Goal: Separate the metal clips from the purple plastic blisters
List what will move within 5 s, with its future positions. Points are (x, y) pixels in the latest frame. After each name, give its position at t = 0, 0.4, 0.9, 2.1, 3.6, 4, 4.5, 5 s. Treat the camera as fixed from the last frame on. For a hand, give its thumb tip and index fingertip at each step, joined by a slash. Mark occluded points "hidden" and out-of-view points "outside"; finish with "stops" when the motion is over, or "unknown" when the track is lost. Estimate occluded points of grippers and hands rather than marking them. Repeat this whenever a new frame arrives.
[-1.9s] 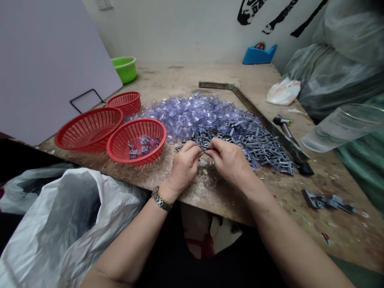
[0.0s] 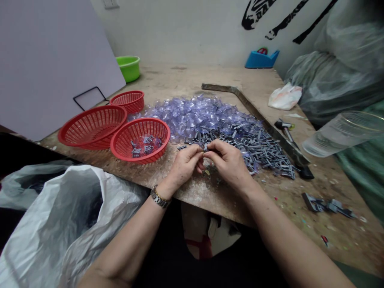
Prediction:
left hand: (206, 153)/(202, 160) (207, 153)/(205, 155) (208, 152)/(205, 157) (191, 153)/(195, 151) (194, 149)/(192, 149) (195, 146)/(197, 148) (195, 147)/(201, 146) (201, 148)/(204, 146)
right hand: (206, 152)/(206, 154) (207, 150)/(210, 149) (207, 150)/(207, 148) (219, 146)/(218, 148) (216, 146)/(213, 148) (217, 145)/(215, 148) (217, 145)/(217, 148) (213, 144)/(218, 145)

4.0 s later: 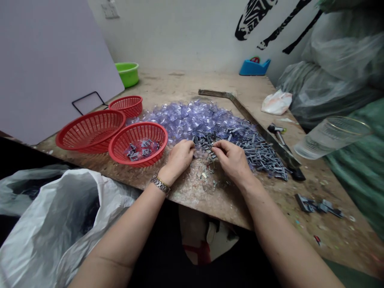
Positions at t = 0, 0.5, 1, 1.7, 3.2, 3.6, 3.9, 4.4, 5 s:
small grey clip with purple plastic piece: (212, 147) (213, 147) (211, 148) (209, 149) (209, 151) (208, 150) (206, 151) (206, 151) (204, 153)
left hand: (193, 149)/(194, 152) (192, 151)/(198, 149) (198, 151)/(201, 149) (205, 155)/(207, 158) (206, 149)/(202, 153) (204, 149)/(199, 152) (206, 148)/(200, 154) stops
right hand: (213, 148)/(211, 151) (213, 149)/(213, 151) (209, 147)/(214, 148) (212, 148)/(212, 151) (210, 148)/(212, 151) (209, 149)/(211, 153) (209, 150)/(210, 155) (210, 152)/(211, 157) (206, 152)/(208, 155)

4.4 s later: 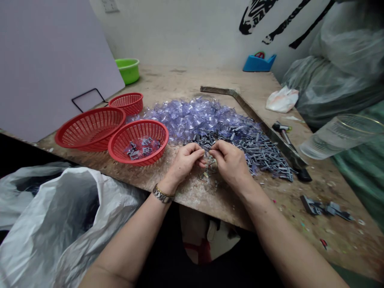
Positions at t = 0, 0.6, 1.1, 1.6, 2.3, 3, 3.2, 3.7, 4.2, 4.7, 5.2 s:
small grey clip with purple plastic piece: (208, 150) (206, 152) (206, 150) (206, 149) (205, 148) (205, 150) (205, 150) (206, 150) (170, 131) hidden hidden
left hand: (208, 150)/(203, 156) (207, 150)/(202, 155) (208, 151)/(204, 155) (208, 151)/(204, 156) (208, 151)/(203, 155) (208, 151)/(203, 154) (208, 151)/(203, 154) (207, 151)/(202, 156) (172, 132)/(171, 133) (191, 141)/(194, 140) (191, 156)/(192, 158)
right hand: (212, 151)/(213, 156) (208, 151)/(210, 154) (206, 153)/(203, 148) (208, 151)/(205, 153) (207, 150)/(206, 149) (206, 151)/(207, 151) (207, 151)/(208, 153) (208, 150)/(209, 154) (224, 140)/(222, 137) (224, 152)/(221, 153) (214, 154)/(214, 152)

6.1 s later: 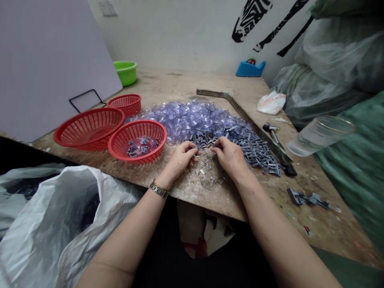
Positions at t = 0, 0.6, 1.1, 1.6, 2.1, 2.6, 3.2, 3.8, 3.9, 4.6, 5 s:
small grey clip with purple plastic piece: (214, 145) (220, 143) (227, 140) (231, 134) (226, 136) (221, 140) (222, 141) (218, 141) (218, 142) (215, 143) (216, 139)
left hand: (197, 150)/(197, 151) (198, 155)/(201, 153) (223, 168)/(224, 173) (224, 138)/(222, 141) (217, 135)/(215, 136) (216, 139)/(215, 140) (214, 138)/(212, 140) (214, 138)/(212, 141) (214, 138)/(211, 141) (216, 141)/(210, 146) (217, 138)/(212, 142)
right hand: (214, 148)/(212, 146) (221, 143)/(219, 142) (228, 140)/(229, 140) (231, 136)/(234, 137) (228, 135)/(233, 135) (221, 138)/(226, 139) (221, 139)/(225, 141) (219, 141)/(222, 143) (219, 141)/(222, 143) (218, 143)/(222, 149) (217, 142)/(217, 137)

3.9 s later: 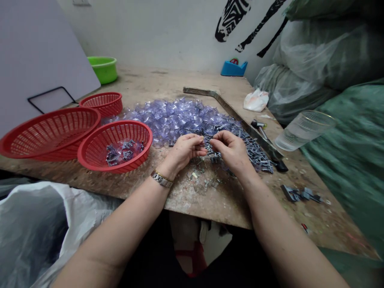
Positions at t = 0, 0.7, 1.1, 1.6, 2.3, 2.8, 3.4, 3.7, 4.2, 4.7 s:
small grey clip with purple plastic piece: (209, 142) (206, 143) (207, 139) (206, 140) (206, 140) (206, 143) (205, 142) (169, 110) hidden hidden
small grey clip: hidden hidden hidden hidden hidden hidden hidden (186, 161) (185, 161) (193, 155)
left hand: (205, 137)/(202, 141) (207, 141)/(201, 147) (208, 138)/(203, 143) (210, 138)/(205, 143) (210, 141)/(203, 147) (207, 140)/(204, 145) (207, 137)/(204, 144) (177, 111)/(177, 110) (171, 110)/(177, 112) (194, 137)/(195, 141)
right hand: (211, 141)/(214, 143) (210, 144)/(214, 149) (209, 142)/(209, 137) (207, 143)/(204, 141) (206, 144)/(210, 146) (208, 142)/(211, 143) (208, 140)/(212, 133) (206, 143)/(205, 143) (189, 161)/(187, 160) (194, 155)/(192, 157)

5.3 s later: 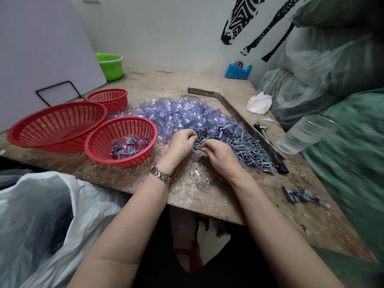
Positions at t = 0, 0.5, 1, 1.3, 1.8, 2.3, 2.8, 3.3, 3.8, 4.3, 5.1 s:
small grey clip: (200, 146) (207, 141) (208, 144) (208, 143) stops
left hand: (196, 137)/(198, 142) (206, 138)/(202, 145) (200, 139)/(200, 144) (193, 147)/(195, 150) (197, 150)/(197, 153) (185, 142)/(189, 141) (184, 140)/(188, 138) (193, 141)/(199, 132) (204, 146)/(206, 143) (208, 145)/(205, 149) (204, 138)/(201, 138)
right hand: (202, 148)/(200, 152) (207, 141)/(207, 146) (209, 143)/(209, 145) (210, 143)/(210, 144) (210, 142)/(211, 144) (210, 142)/(211, 144) (210, 142)/(210, 145) (207, 142)/(208, 143) (209, 140)/(213, 140) (212, 137)/(216, 139) (210, 139)/(217, 136)

